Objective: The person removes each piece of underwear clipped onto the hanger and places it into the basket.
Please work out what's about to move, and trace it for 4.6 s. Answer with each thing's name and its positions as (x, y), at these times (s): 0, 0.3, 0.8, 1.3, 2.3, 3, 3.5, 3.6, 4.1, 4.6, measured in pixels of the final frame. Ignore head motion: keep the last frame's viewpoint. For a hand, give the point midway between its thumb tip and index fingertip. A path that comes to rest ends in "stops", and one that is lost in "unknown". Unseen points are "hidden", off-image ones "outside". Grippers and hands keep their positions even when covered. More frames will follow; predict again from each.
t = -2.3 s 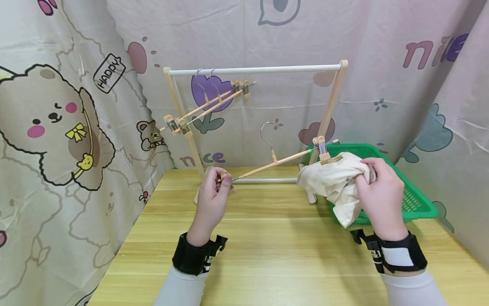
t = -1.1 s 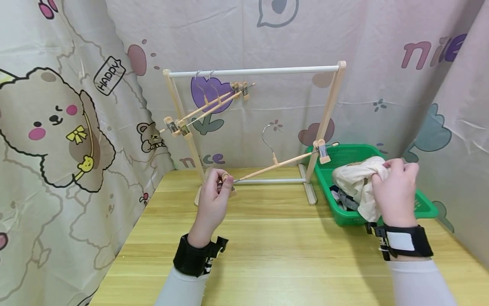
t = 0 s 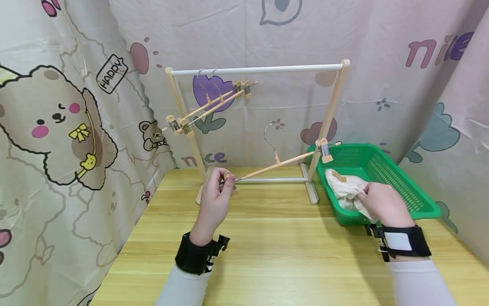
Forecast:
cream underwear: (347, 188) (345, 188) (345, 188) (345, 190) (388, 199) stops
right hand: (371, 201) (369, 205) (368, 205) (365, 203) (349, 189) (333, 178) (332, 176) (328, 179) (318, 188) (316, 190)

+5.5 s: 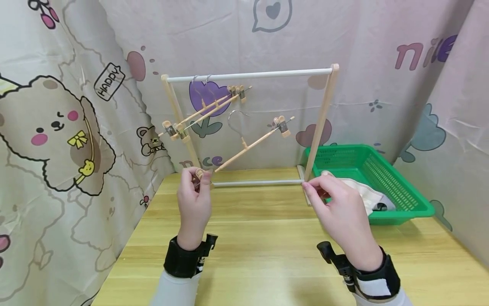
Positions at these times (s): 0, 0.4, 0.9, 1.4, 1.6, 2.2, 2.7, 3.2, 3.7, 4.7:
wooden clip hanger: (246, 149) (234, 128) (228, 119) (224, 108) (226, 106) (227, 105) (226, 110) stops
left hand: (207, 174) (196, 154) (196, 139) (193, 123) (194, 121) (196, 117) (197, 119) (197, 121) (196, 121) (180, 141)
right hand: (310, 190) (304, 194) (300, 198) (298, 200) (299, 201) (294, 203) (292, 204) stops

